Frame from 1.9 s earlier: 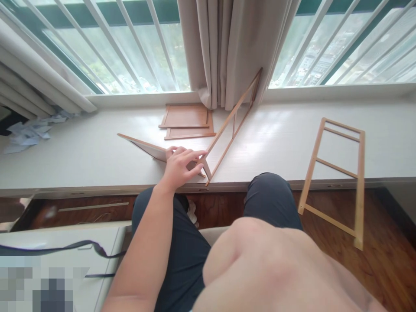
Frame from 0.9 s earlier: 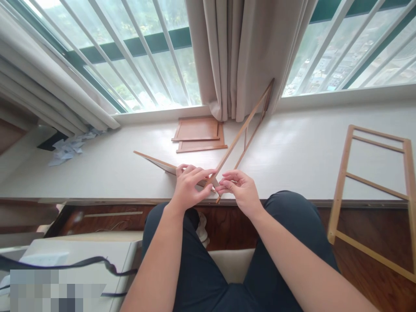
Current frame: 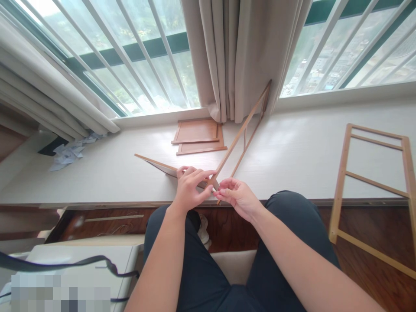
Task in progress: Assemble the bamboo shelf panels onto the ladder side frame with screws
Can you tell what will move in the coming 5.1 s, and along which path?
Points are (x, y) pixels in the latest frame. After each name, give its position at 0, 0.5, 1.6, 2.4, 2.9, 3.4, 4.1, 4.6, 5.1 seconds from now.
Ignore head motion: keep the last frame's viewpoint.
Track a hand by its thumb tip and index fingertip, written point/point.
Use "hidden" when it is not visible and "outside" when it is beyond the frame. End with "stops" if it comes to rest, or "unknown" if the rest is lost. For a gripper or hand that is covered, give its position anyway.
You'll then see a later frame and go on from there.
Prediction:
small metal screw: (216, 192) (217, 183) (212, 189) (213, 190) (216, 188) hidden hidden hidden hidden
left hand: (210, 184)/(216, 174) (211, 184)/(216, 173) (208, 189)/(216, 175) (209, 194)/(209, 181) (211, 196)/(209, 181) (207, 190)/(207, 180) (207, 183)/(208, 184) stops
right hand: (220, 191)/(223, 185) (219, 188)/(218, 185) (215, 191)/(212, 188) (216, 189)/(216, 186) (215, 189)/(220, 186) (213, 190)/(213, 185) stops

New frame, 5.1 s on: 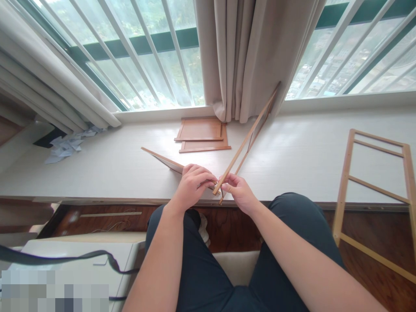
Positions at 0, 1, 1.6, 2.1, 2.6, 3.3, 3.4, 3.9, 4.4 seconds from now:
bamboo ladder side frame: (250, 140) (248, 140) (243, 147) (236, 152) (221, 170) hidden hidden hidden (215, 177)
bamboo shelf panel: (178, 168) (176, 171) (171, 175) (171, 178) (172, 182) (175, 182) (175, 182) (177, 182) (178, 180)
metal hex key: (101, 263) (101, 263) (101, 263) (101, 263) (101, 263) (101, 263) (100, 273) hidden hidden
left hand: (215, 181)/(216, 183) (220, 190)/(223, 180) (222, 192)/(223, 181) (221, 196)/(224, 184) (220, 206)/(226, 193) unknown
right hand: (220, 186)/(219, 181) (223, 188)/(225, 185) (223, 190)/(222, 191) (226, 201)/(219, 210) (92, 302)/(97, 300) (103, 274)/(107, 271) (104, 274)/(108, 271) (117, 267)/(118, 266) (93, 293)/(95, 287)

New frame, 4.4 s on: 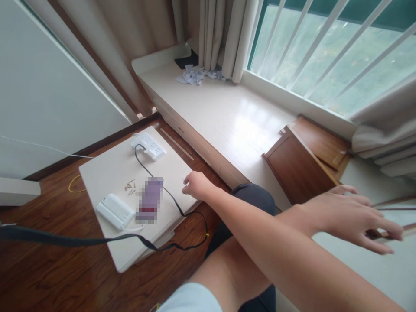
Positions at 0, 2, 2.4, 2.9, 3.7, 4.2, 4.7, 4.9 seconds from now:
bamboo ladder side frame: (400, 217) outside outside outside outside outside outside outside
bamboo shelf panel: (301, 172) (362, 181) (364, 181) (365, 179) (364, 180) (359, 179) (364, 180) (363, 179)
metal hex key: hidden hidden (412, 262) (412, 258) (403, 250) (406, 253) (404, 249) (407, 250)
left hand: (390, 252)/(392, 251) (399, 239)/(391, 227) (399, 246)/(394, 229) (393, 239)/(391, 229) (389, 236)/(395, 231) (385, 236)/(394, 231) (389, 238)/(398, 232) (387, 236)/(395, 230)

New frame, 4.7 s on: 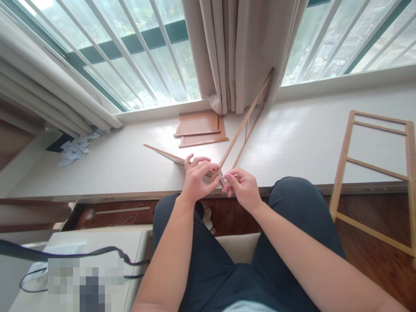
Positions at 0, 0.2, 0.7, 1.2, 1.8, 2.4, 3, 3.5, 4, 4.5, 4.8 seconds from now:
right hand: (225, 175)/(226, 179) (225, 177)/(225, 177) (232, 178)/(227, 177) (235, 180)/(229, 178) (234, 182)/(225, 180) (234, 184)/(224, 180) (232, 182)/(228, 184) (231, 178)/(233, 192) (233, 179)/(233, 186) (232, 179)/(232, 185) (231, 182)/(228, 183)

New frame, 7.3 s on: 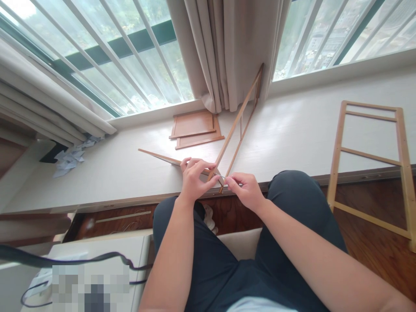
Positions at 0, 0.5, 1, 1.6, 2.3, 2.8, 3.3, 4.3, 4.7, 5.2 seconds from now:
left hand: (220, 175)/(215, 168) (220, 176)/(215, 168) (194, 181)/(199, 182) (204, 178)/(215, 195) (205, 178)/(217, 189) stops
right hand: (227, 179)/(225, 187) (226, 178)/(225, 187) (227, 178)/(226, 188) (227, 178)/(225, 187) (229, 179)/(227, 183) (229, 178)/(230, 185) (230, 177)/(230, 185) (232, 178)/(231, 174) stops

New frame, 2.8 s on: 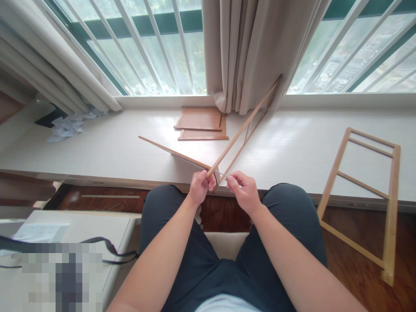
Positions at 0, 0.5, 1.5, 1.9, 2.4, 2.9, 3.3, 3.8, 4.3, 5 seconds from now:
right hand: (229, 177)/(227, 184) (230, 176)/(228, 185) (231, 177)/(231, 174) stops

